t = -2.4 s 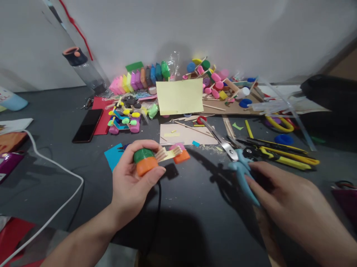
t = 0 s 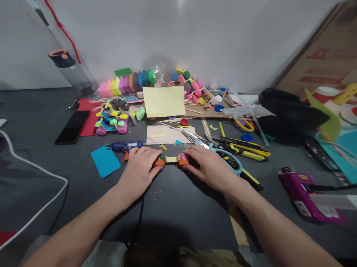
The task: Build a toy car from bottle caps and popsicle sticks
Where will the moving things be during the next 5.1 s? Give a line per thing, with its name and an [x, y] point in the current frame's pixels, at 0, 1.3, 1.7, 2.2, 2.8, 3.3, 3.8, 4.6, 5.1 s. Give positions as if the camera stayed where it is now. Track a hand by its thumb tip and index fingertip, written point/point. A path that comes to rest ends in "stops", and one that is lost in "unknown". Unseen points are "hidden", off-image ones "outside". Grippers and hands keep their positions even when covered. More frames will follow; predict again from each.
left hand: [162, 163]/[163, 154] [149, 151]/[153, 147] [163, 165]/[164, 153] [163, 164]/[163, 149] [154, 155]/[159, 146] [151, 150]/[156, 144] [168, 173]/[165, 165] [164, 162]/[168, 155] [176, 176]/[169, 154]
right hand: [183, 164]/[181, 156] [210, 144]/[201, 147] [186, 163]/[183, 155] [186, 164]/[186, 153] [176, 177]/[182, 171] [174, 171]/[176, 169] [173, 172]/[171, 164] [183, 160]/[173, 156] [182, 160]/[169, 152]

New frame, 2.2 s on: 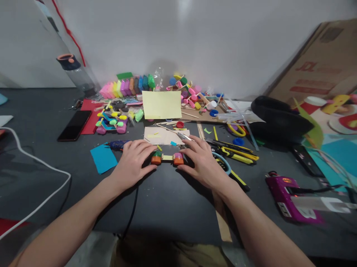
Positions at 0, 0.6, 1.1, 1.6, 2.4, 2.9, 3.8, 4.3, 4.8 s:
bottle-cap and popsicle-stick toy car: [167, 158] [164, 161] [160, 157] stops
left hand: [157, 163]/[158, 148] [149, 154]/[154, 146] [146, 149]/[151, 143] [162, 171]/[159, 164] [157, 161]/[162, 154] [167, 173]/[164, 154] [152, 157]/[154, 159] [164, 176]/[172, 171] [145, 152]/[156, 147]
right hand: [178, 164]/[179, 153] [168, 175]/[175, 170] [167, 170]/[169, 168] [166, 171]/[165, 163] [176, 160]/[167, 155] [175, 160]/[163, 152] [181, 152]/[178, 153] [158, 185]/[149, 172] [198, 143]/[194, 143]

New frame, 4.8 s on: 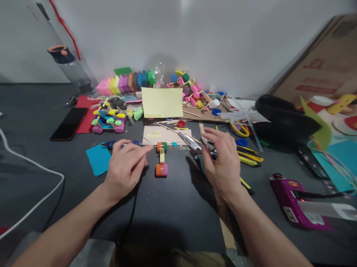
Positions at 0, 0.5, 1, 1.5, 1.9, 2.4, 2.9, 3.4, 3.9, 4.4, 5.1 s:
light blue scissors: [198, 149] [198, 149] [198, 149] [198, 149] [201, 155] [215, 145] [232, 134] [232, 132] [197, 157] [198, 157] [193, 156]
left hand: [144, 155]/[156, 149] [145, 153]/[154, 150] [198, 137]/[196, 135] [196, 137]/[196, 132] [192, 124]/[190, 123] [187, 117]/[184, 121] [193, 139]/[193, 134] [196, 126]/[189, 129] [170, 129]/[169, 131] [184, 129]/[183, 124] [189, 125]/[185, 124]
right hand: [202, 145]/[197, 145] [217, 138]/[214, 140] [212, 145]/[215, 145] [217, 142]/[219, 143] [213, 166]/[214, 162] [229, 155]/[227, 154] [240, 144]/[238, 141] [235, 143]/[234, 139] [208, 161]/[206, 162] [206, 164]/[203, 164] [206, 164]/[202, 164]

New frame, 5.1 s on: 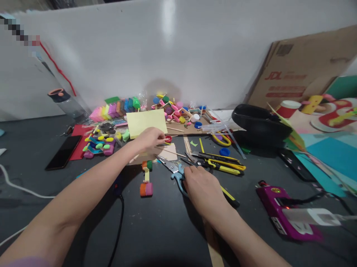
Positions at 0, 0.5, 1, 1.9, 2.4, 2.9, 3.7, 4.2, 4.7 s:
short wooden stick: hidden [169, 173] [160, 191] [162, 193] [156, 186] [149, 187] [148, 186] [160, 198] [164, 191]
bunch of flat wooden stick pieces: [187, 146] [187, 146] [185, 161] [181, 194] [181, 190] [177, 195] [178, 187] [186, 147] [186, 146]
left hand: [170, 141]/[168, 140] [181, 179]/[173, 183] [168, 184]/[170, 190] [166, 186]/[167, 177] [163, 184]/[166, 185] [163, 184]/[157, 199] [159, 180]/[158, 199] [166, 187]/[170, 195] [172, 191]/[174, 203]
right hand: [188, 178]/[185, 178] [169, 177]/[170, 178] [165, 186]/[164, 188] [162, 193]/[160, 197] [162, 190]/[161, 188] [160, 195]/[159, 192] [163, 188]/[165, 187] [180, 156]/[176, 149] [164, 183]/[168, 191]

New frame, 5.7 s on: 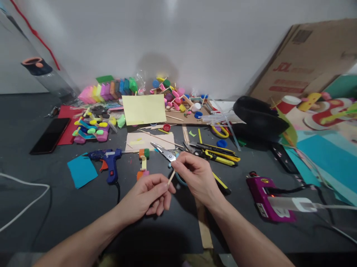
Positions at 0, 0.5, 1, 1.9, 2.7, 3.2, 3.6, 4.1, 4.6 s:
black and yellow pliers: [215, 171] [215, 171] [215, 171] [200, 160] [209, 167] [193, 189] [192, 190] [192, 192] [191, 194]
short wooden stick: [171, 178] [158, 165] [155, 163] [157, 165] [158, 166] [158, 169] [160, 168] [162, 170] [166, 172]
left hand: [171, 180]/[172, 191] [159, 170]/[159, 185] [155, 170]/[155, 185] [156, 170]/[158, 183] [158, 171]/[161, 185] [159, 172]/[160, 187] [159, 174]/[158, 188] [161, 177]/[156, 193] [165, 179]/[167, 192]
right hand: [173, 159]/[179, 172] [181, 172]/[183, 172] [179, 177]/[182, 173] [197, 169]/[197, 165] [220, 179]/[216, 160] [210, 206]/[195, 182] [212, 210]/[194, 182] [212, 213]/[192, 187] [210, 215]/[188, 191]

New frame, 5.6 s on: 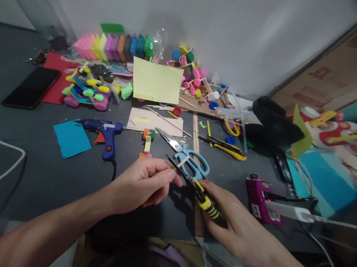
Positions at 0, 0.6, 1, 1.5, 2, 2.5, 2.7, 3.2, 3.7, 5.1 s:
black and yellow pliers: [199, 193] [197, 189] [199, 195] [196, 191] [196, 191] [198, 190] [197, 189] [196, 190] [225, 174] [235, 170]
short wooden stick: [182, 162] [180, 162] [183, 165] [180, 163] [180, 163] [184, 162] [183, 161] [181, 162] [184, 167] [179, 172]
left hand: [176, 172]/[177, 188] [171, 172]/[169, 192] [175, 174]/[173, 192] [167, 171]/[163, 191] [170, 171]/[164, 197] [171, 171]/[168, 191] [170, 171]/[167, 196] [170, 172]/[166, 194] [171, 174]/[172, 191] [171, 177]/[174, 187]
right hand: [210, 215]/[192, 185] [208, 212]/[192, 182] [207, 216]/[190, 187] [201, 212]/[190, 182] [202, 213]/[188, 183] [200, 211]/[192, 180] [199, 212]/[191, 180] [203, 211]/[188, 185] [217, 185]/[223, 167] [189, 154]/[186, 161]

